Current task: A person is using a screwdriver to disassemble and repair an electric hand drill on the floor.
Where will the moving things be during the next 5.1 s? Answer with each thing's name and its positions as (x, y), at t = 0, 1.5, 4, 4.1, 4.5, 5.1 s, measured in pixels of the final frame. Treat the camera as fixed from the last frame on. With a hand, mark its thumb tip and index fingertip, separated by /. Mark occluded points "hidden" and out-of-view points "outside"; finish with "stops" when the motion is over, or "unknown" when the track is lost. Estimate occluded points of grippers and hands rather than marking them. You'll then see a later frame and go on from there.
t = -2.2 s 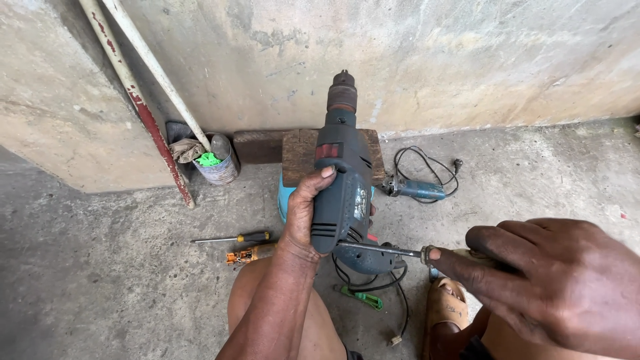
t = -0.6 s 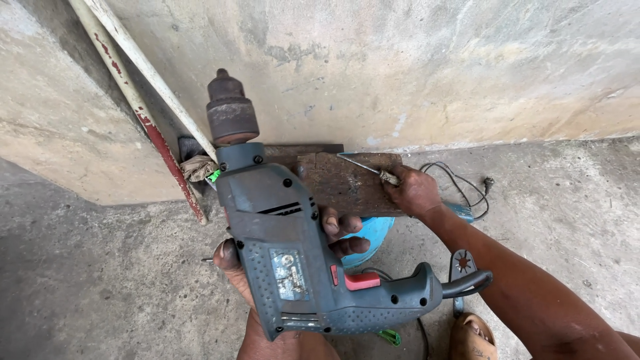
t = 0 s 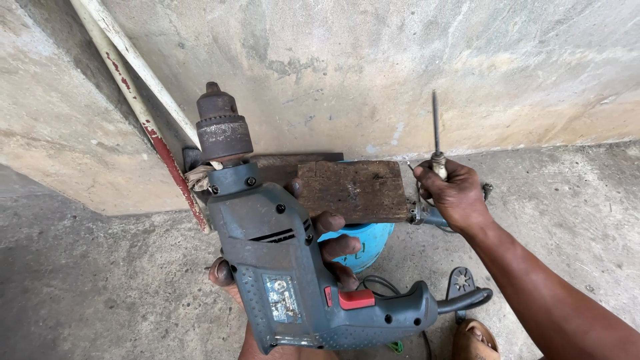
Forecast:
dark blue-gray electric drill: (272, 252) (316, 223) (284, 225) (278, 223) (281, 242) (302, 249)
screwdriver with dirty cream handle: (438, 158) (411, 275) hidden hidden (555, 208) (542, 210)
left hand: (239, 246)/(291, 188) (282, 220)/(321, 190) (244, 240)/(287, 184) (238, 240)/(287, 185) (240, 265)/(305, 184) (246, 269)/(315, 188)
right hand: (418, 171)/(420, 176) (388, 299)/(385, 289) unknown

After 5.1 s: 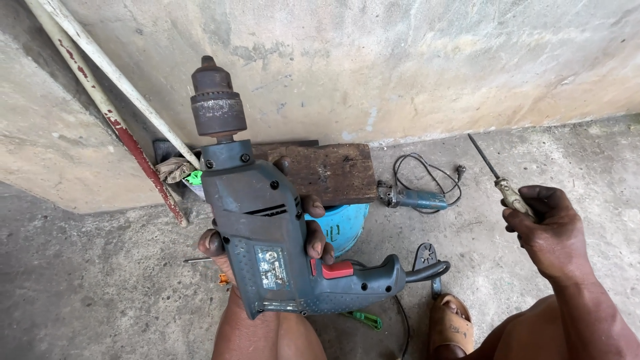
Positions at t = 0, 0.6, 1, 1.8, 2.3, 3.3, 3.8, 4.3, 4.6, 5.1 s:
dark blue-gray electric drill: (258, 225) (279, 232) (289, 221) (286, 214) (277, 205) (283, 205) (290, 205) (296, 204) (300, 206) (292, 201)
screwdriver with dirty cream handle: (501, 184) (510, 184) (504, 183) (504, 190) (470, 274) (436, 277) (427, 275) (409, 245) (408, 226) (402, 225)
left hand: (202, 245)/(270, 166) (237, 228)/(300, 174) (243, 218)/(307, 179) (237, 207)/(301, 177) (230, 195)/(285, 169) (237, 195)/(283, 167) (245, 195)/(291, 167) (256, 190)/(292, 168) (262, 191)/(286, 172) (251, 190)/(292, 168)
right hand: (509, 214)/(523, 195) (523, 210)/(533, 195) (518, 208)/(529, 194) (531, 221)/(545, 205) (550, 305)/(547, 262) (502, 303)/(498, 273) (494, 287)/(487, 235) (454, 236)/(471, 182) (462, 206)/(461, 132) (471, 213)/(457, 126)

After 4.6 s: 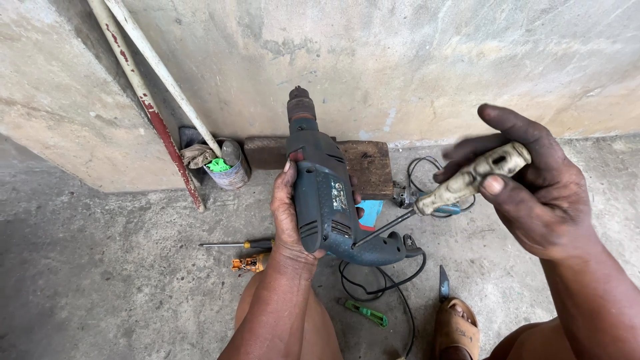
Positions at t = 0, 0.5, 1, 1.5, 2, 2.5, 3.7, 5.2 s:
right hand: (484, 186)/(488, 115) (493, 189)/(486, 105) (499, 206)/(499, 118) (491, 202)/(499, 113) (497, 204)/(497, 113) (494, 201)/(496, 112) (473, 211)/(485, 147) (457, 204)/(476, 160)

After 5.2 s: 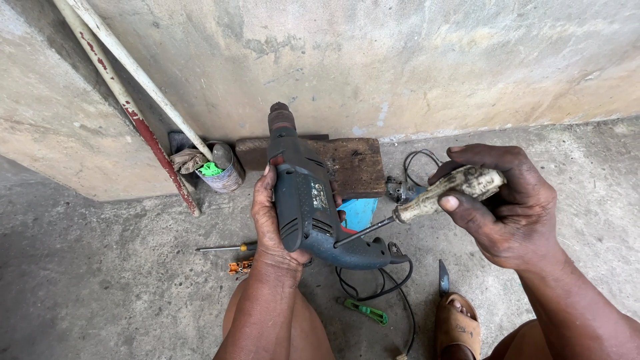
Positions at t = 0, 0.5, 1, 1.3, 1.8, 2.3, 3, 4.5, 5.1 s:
dark blue-gray electric drill: (303, 187) (302, 187) (304, 186) (304, 187) (300, 187) (300, 186) (306, 188) (300, 247) (311, 257)
screwdriver with dirty cream handle: (410, 210) (410, 213) (411, 215) (410, 221) (409, 220) (408, 224) (413, 228) (414, 338) (421, 346)
left hand: (268, 172)/(298, 161) (267, 171)/(298, 158) (269, 172)/(298, 159) (269, 172)/(299, 159) (267, 173)/(290, 157) (267, 172)/(286, 157) (272, 172)/(288, 156) (272, 247)/(318, 228) (290, 269)/(322, 230)
right hand: (442, 205)/(459, 159) (452, 208)/(463, 162) (466, 216)/(467, 140) (454, 206)/(456, 183) (447, 210)/(463, 188) (457, 230)/(471, 190) (465, 231)/(469, 200) outside/(447, 330) outside/(449, 337)

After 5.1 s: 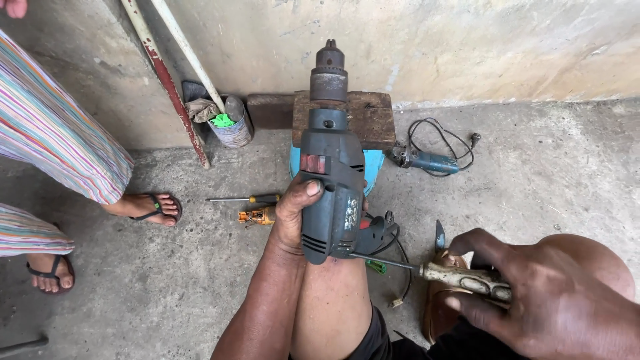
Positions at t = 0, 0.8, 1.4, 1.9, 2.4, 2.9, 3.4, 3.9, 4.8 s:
dark blue-gray electric drill: (333, 184) (330, 183) (341, 185) (325, 185) (348, 192) (321, 191) (340, 198) (325, 195) (309, 132)
screwdriver with dirty cream handle: (430, 271) (430, 271) (441, 284) (436, 279) (441, 290) (438, 289) (437, 297) (433, 294) (472, 183)
left hand: (314, 191)/(344, 162) (312, 192)/(344, 168) (322, 195)/(352, 166) (301, 192)/(341, 167) (333, 209)/(352, 165) (299, 201)/(338, 172) (324, 215)/(346, 175) (306, 210)/(340, 175) (284, 110)/(314, 87)
right hand: (469, 305)/(457, 262) (459, 300)/(441, 249) (463, 305)/(440, 285) (476, 316)/(433, 273) (458, 298)/(443, 295) (486, 319)/(443, 297) (467, 333)/(443, 293) (478, 335)/(433, 296) (501, 196)/(485, 180)

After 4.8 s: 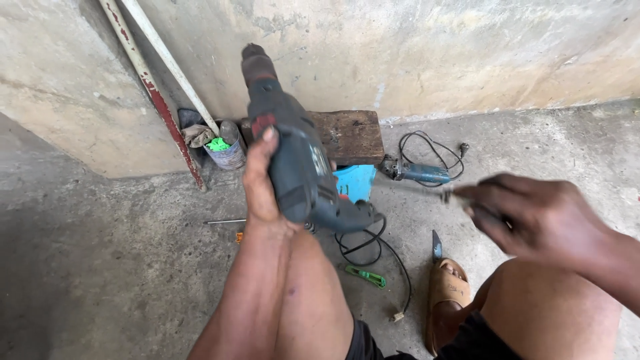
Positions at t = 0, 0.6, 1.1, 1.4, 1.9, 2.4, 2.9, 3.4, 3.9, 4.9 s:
dark blue-gray electric drill: (295, 155) (291, 143) (296, 141) (302, 144) (306, 146) (306, 142) (298, 133) (305, 137) (318, 139) (318, 141)
screwdriver with dirty cream handle: (447, 195) (342, 130) stops
left hand: (270, 137)/(298, 115) (266, 115)/(283, 121) (267, 127)/(288, 117) (276, 129)/(298, 123) (281, 129)/(300, 126) (279, 126)/(301, 117) (268, 122)/(299, 101) (275, 125)/(312, 107) (289, 127)/(326, 112) (289, 129)/(327, 114)
right hand: (480, 206)/(463, 192) (353, 148)/(348, 132) (357, 138)/(357, 133) (359, 130)/(363, 124) (363, 132)/(365, 129) (363, 126)/(365, 126) (382, 111)/(385, 112) (395, 201)/(396, 192) (388, 207)/(391, 200) (386, 211)/(385, 203)

